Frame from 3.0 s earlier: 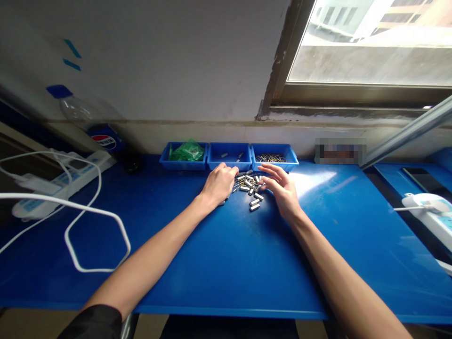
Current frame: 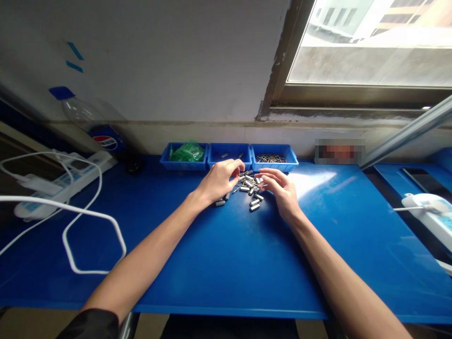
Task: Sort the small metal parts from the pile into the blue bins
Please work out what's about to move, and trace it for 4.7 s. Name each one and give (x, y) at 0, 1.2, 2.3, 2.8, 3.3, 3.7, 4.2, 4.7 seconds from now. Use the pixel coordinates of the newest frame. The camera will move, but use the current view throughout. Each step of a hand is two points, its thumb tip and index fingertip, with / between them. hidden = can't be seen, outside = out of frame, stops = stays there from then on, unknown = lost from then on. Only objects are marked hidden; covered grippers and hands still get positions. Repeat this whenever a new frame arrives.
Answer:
left hand: (236, 177)/(243, 174) (231, 182)/(242, 178) (253, 182)/(252, 168) (236, 188)/(240, 185) (243, 178)/(244, 175) (247, 180)/(251, 173) (240, 185)/(246, 183) (235, 179)/(243, 177)
right hand: (262, 176)/(260, 172) (261, 177)/(261, 167) (255, 184)/(252, 179) (261, 178)/(263, 162) (259, 179)/(257, 170) (254, 184)/(252, 177) (263, 176)/(265, 162) (262, 177)/(261, 169)

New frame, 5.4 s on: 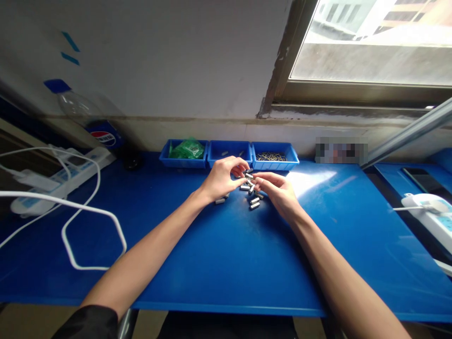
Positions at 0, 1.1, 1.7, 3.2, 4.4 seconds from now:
left hand: (247, 179)/(249, 172) (239, 177)/(249, 171) (250, 180)/(252, 165) (240, 180)/(247, 180) (238, 181)/(244, 176)
right hand: (256, 181)/(253, 176) (263, 175)/(261, 168) (254, 183)/(252, 178) (269, 172)/(265, 169) (264, 174)/(263, 166)

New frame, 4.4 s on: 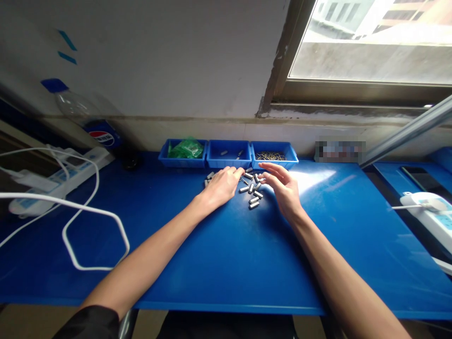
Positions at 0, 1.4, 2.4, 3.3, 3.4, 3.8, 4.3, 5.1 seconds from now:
left hand: (237, 181)/(243, 176) (234, 180)/(239, 172) (227, 178)/(238, 173) (237, 175)/(246, 168) (243, 173)/(246, 164) (253, 180)/(249, 167) (240, 180)/(241, 180) (238, 182)/(244, 183)
right hand: (263, 174)/(262, 165) (272, 169)/(269, 160) (266, 173)/(262, 169) (266, 173)/(261, 169) (262, 174)/(259, 170) (257, 180)/(256, 174) (265, 173)/(266, 160) (265, 173)/(262, 168)

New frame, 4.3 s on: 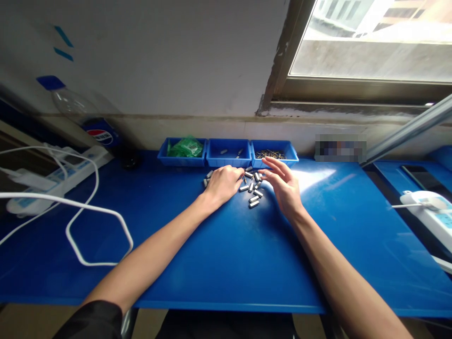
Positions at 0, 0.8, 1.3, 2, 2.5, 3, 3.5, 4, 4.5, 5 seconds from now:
left hand: (240, 179)/(242, 179) (238, 181)/(244, 182) (249, 178)/(254, 170) (244, 184)/(243, 184) (238, 179)/(238, 181) (250, 173)/(249, 171) (251, 176)/(252, 171) (244, 181)/(249, 181) (256, 184)/(251, 183) (245, 182)/(245, 188)
right hand: (266, 172)/(267, 159) (265, 172)/(263, 166) (257, 177)/(255, 172) (264, 173)/(266, 159) (263, 174)/(263, 165) (260, 175)/(259, 169) (264, 173)/(263, 166) (265, 173)/(263, 166) stops

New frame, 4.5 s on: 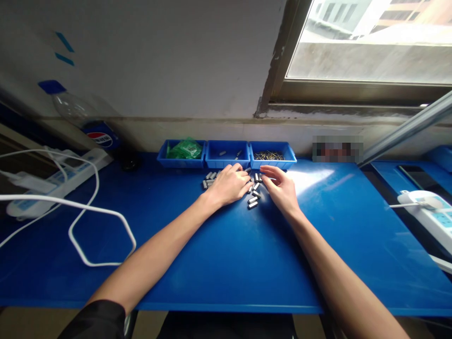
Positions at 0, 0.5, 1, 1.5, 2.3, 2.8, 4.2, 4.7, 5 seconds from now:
pile of small metal cylinders: (254, 192) (254, 192) (254, 192) (254, 192) (254, 192) (254, 192) (254, 192) (250, 191) (229, 189)
left hand: (254, 185)/(249, 184) (243, 183)/(244, 189) (238, 182)/(245, 182) (248, 172)/(253, 171) (248, 177)/(249, 175) (233, 179)/(237, 182) (235, 178)/(234, 175) (213, 211)/(219, 179) (220, 207)/(225, 183)
right hand: (262, 176)/(260, 169) (262, 177)/(259, 170) (261, 177)/(259, 171) (261, 175)/(260, 170) (261, 174)/(260, 174) (264, 174)/(264, 160) (264, 172)/(268, 158) (250, 180)/(255, 169) (236, 186)/(242, 171)

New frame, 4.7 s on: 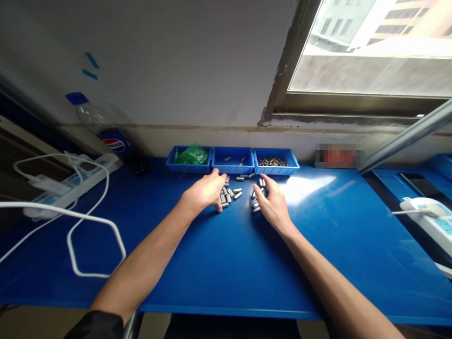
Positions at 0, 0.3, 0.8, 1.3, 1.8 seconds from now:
pile of small metal cylinders: (255, 196) (235, 194) (236, 191) (234, 192) (240, 192)
left hand: (219, 214)/(225, 184) (225, 211)/(230, 187) (229, 207)/(233, 189) (219, 196)/(229, 189) (238, 179)/(241, 173)
right hand: (254, 185)/(259, 174) (241, 190)/(246, 176) (240, 188)/(240, 181) (240, 178)/(237, 179) (248, 177)/(246, 175)

